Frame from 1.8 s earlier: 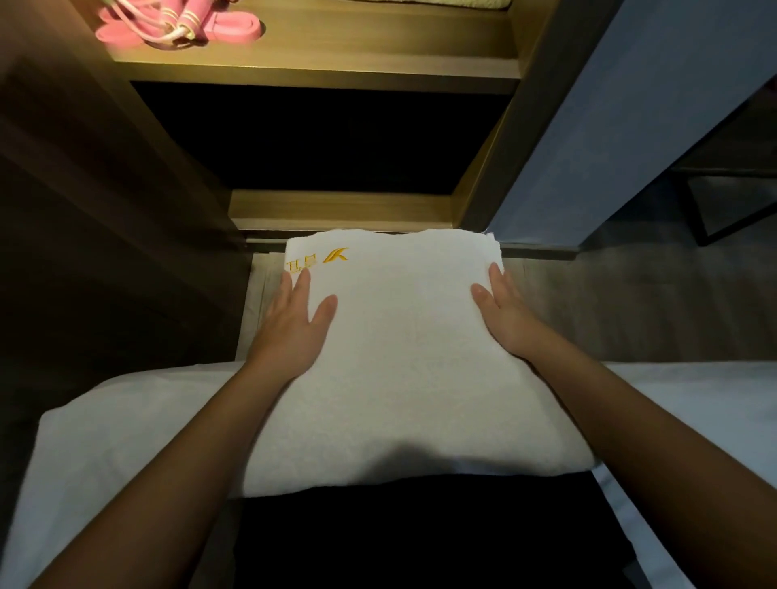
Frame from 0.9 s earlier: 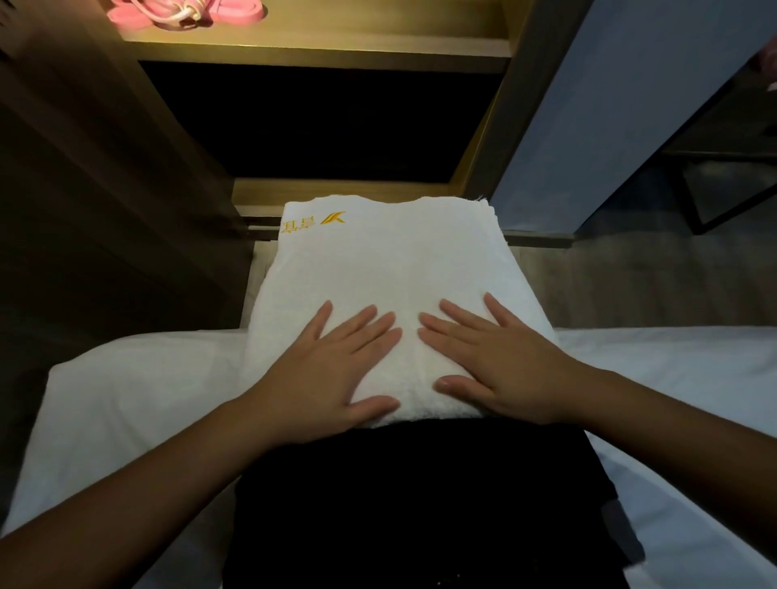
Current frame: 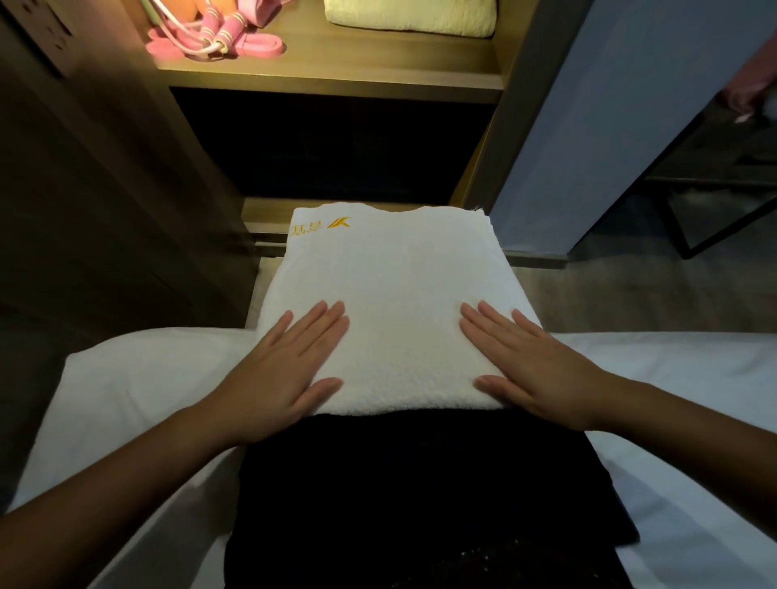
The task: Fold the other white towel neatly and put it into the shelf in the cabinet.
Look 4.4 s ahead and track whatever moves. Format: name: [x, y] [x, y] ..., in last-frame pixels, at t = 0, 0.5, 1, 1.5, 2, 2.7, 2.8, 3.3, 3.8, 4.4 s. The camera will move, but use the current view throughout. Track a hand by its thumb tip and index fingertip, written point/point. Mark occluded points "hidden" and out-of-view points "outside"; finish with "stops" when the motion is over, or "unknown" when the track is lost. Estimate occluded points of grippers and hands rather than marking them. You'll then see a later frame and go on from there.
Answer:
white towel with gold logo: [398, 310] [401, 317] [400, 312] [401, 306] [409, 329] [403, 308] [402, 311] [404, 334] [407, 308] [399, 295]
left hand: [340, 375]/[347, 316] [335, 382]/[345, 322] [387, 390]/[407, 334] [377, 413]/[399, 329] [339, 343]/[360, 338] [299, 283]/[289, 278] [289, 286]/[262, 262] [259, 334]/[254, 324] [294, 267]/[298, 287] [267, 269]/[272, 284]
right hand: [475, 373]/[459, 315] [500, 369]/[471, 324] [451, 392]/[426, 328] [451, 378]/[420, 331] [483, 328]/[455, 325] [515, 280]/[506, 267] [531, 279]/[525, 264] [575, 308]/[556, 291] [524, 260]/[504, 278] [527, 241]/[520, 242]

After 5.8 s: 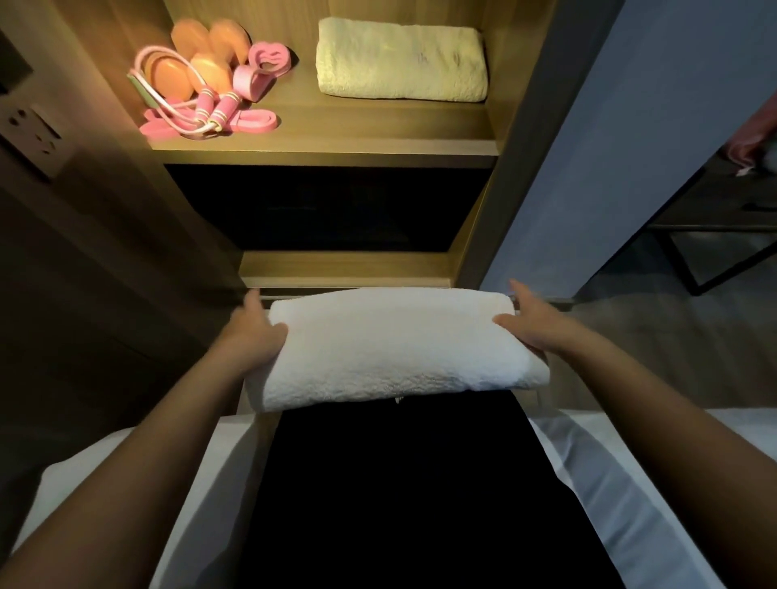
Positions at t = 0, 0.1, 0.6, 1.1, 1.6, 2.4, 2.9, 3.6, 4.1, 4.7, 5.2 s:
white towel with gold logo: [396, 345] [395, 339] [393, 341] [396, 332] [398, 327] [391, 328] [393, 331] [400, 327] [399, 328] [395, 344] [396, 339]
left hand: [283, 325]/[257, 291] [306, 299]/[302, 257] [385, 402]/[383, 319] [381, 369]/[388, 310] [389, 371]/[379, 309] [354, 377]/[348, 322] [318, 390]/[316, 327] [387, 354]/[383, 320] [393, 365]/[394, 321] [383, 328]/[370, 291] [299, 322]/[284, 340]
right hand: [493, 316]/[502, 285] [469, 299]/[464, 264] [418, 313]/[417, 288] [420, 356]/[416, 326] [421, 367]/[419, 308] [447, 361]/[445, 314] [476, 374]/[469, 320] [424, 363]/[421, 317] [420, 368]/[409, 320] [412, 331]/[418, 295] [493, 316]/[492, 329]

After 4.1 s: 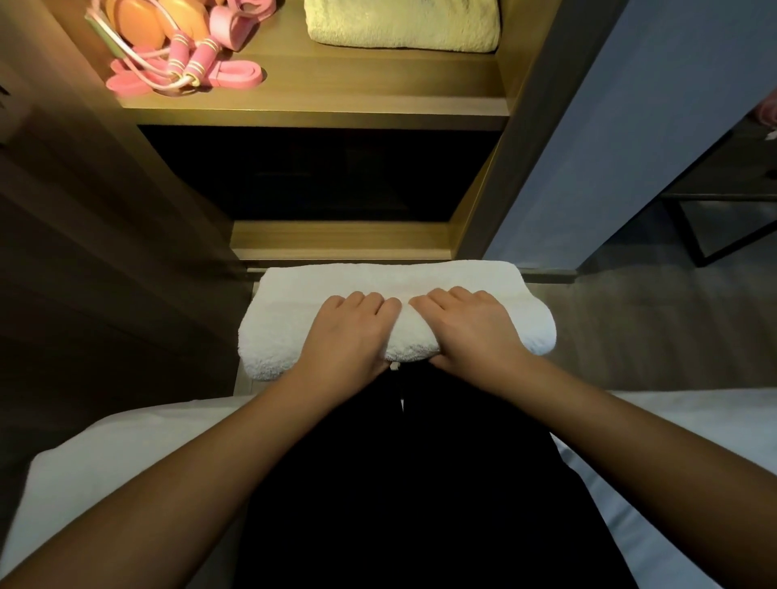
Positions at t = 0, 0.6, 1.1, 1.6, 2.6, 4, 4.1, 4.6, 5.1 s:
white towel with gold logo: [401, 311] [396, 328] [397, 320] [397, 292] [385, 79] [403, 55] [403, 59] [403, 63] [407, 38]
left hand: [395, 351]/[395, 304] [383, 311]/[369, 271] [293, 304]/[278, 322] [278, 280]/[266, 290] [291, 56]/[273, 73] [385, 43]/[381, 19] [386, 41]/[375, 21] [354, 40]/[326, 17] outside
right hand: [423, 354]/[411, 302] [415, 314]/[420, 275] [500, 296]/[498, 310] [513, 271]/[518, 277] [482, 55]/[496, 68] [421, 48]/[419, 26] [422, 50]/[425, 27] [449, 52]/[472, 33] outside

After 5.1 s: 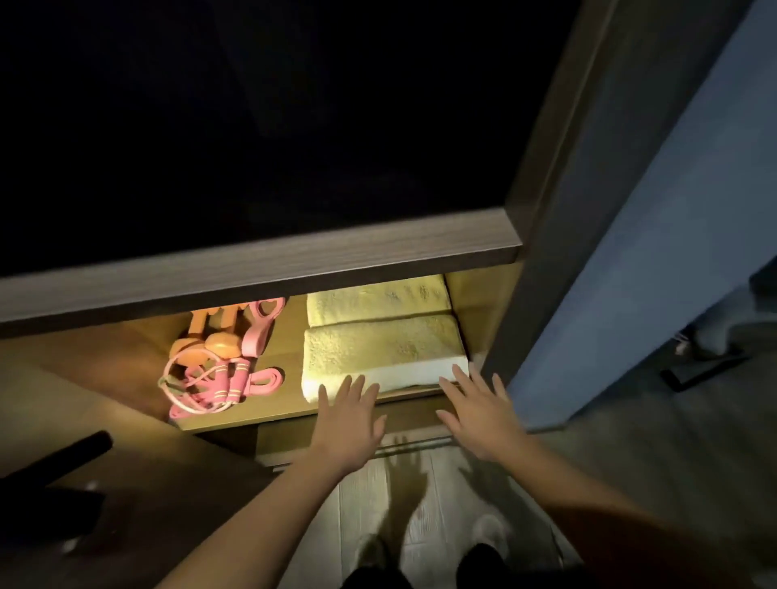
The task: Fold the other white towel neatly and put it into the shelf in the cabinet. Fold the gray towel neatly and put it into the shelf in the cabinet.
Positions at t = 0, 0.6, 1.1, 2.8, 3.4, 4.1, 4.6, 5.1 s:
gray textured towel: [714, 316] [714, 316] [714, 316] [764, 333] outside [657, 421] [521, 444] [396, 412]
pink hair towel: [687, 288] [687, 288] [687, 288] [737, 282] outside [664, 474] [518, 529] [381, 487]
left hand: [384, 412]/[375, 378] [651, 424]/[638, 383] [769, 391]/[759, 362] [744, 304]/[736, 302] outside [616, 428]/[633, 442] [457, 468]/[482, 481] [332, 421]/[348, 428]
right hand: [437, 405]/[440, 372] [698, 419]/[690, 386] outside outside outside [668, 374]/[667, 376] [523, 399]/[531, 404] [398, 373]/[401, 373]

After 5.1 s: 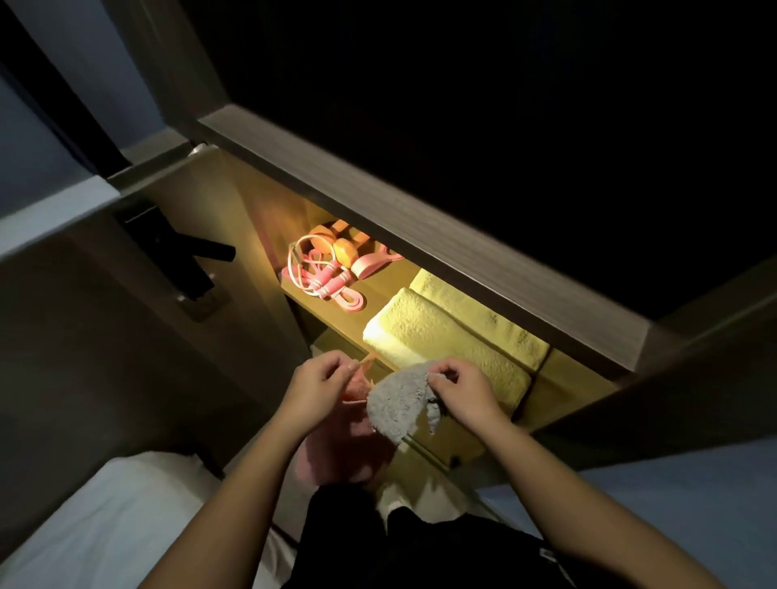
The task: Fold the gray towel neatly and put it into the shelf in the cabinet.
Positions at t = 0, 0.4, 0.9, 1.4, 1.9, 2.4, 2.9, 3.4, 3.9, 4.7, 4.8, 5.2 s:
gray textured towel: [403, 402] [392, 378] [359, 448] [321, 525] [310, 515] [317, 492] [324, 490] [330, 484] [323, 466] [311, 460] [312, 462] [332, 447]
pink hair towel: [344, 437] [319, 379] [260, 489] outside outside outside outside outside [228, 558] stops
left hand: [351, 364]/[357, 378] [357, 342]/[351, 354] [315, 402]/[318, 412] [242, 514]/[245, 521] [278, 521]/[265, 533] [270, 551]/[276, 550] [258, 566]/[297, 529] [260, 577]/[278, 562] [319, 440]/[328, 441] [333, 425]/[338, 417] [321, 414]/[333, 405] [305, 358]/[309, 356]
right hand: [429, 376]/[429, 378] [426, 367]/[422, 367] [390, 433]/[386, 437] [352, 519]/[347, 521] [346, 499]/[336, 506] [353, 478]/[349, 480] [362, 480]/[358, 482] [366, 472]/[363, 473] [363, 452]/[357, 454] [335, 451]/[343, 443] [351, 452]/[346, 454] [408, 458]/[405, 457]

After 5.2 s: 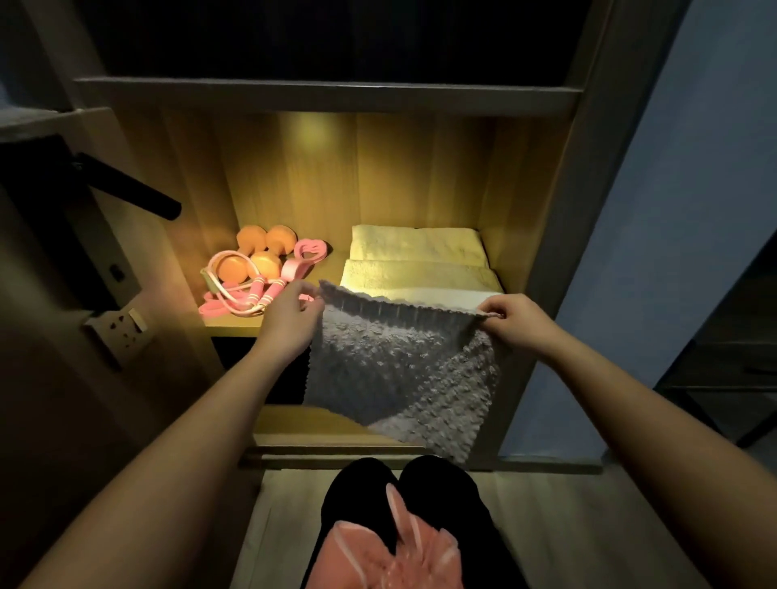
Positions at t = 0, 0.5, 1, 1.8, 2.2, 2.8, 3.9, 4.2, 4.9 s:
gray textured towel: [403, 368] [400, 323] [402, 301] [409, 302] [415, 300] [417, 299] [418, 315] [421, 304] [415, 284]
left hand: [317, 298]/[321, 294] [329, 288]/[332, 286] [370, 276]/[358, 254] [394, 277]/[383, 257] [405, 273]/[398, 254] [359, 297]/[346, 280] [355, 351]/[346, 345] [349, 328]/[341, 308] [348, 257]/[348, 270]
right hand: [479, 318]/[475, 324] [480, 275]/[471, 284] [431, 276]/[439, 250] [469, 279]/[471, 271] [433, 272]/[432, 251] [479, 297]/[485, 289] [482, 354]/[489, 339] [504, 339]/[488, 327] [486, 263]/[483, 267]

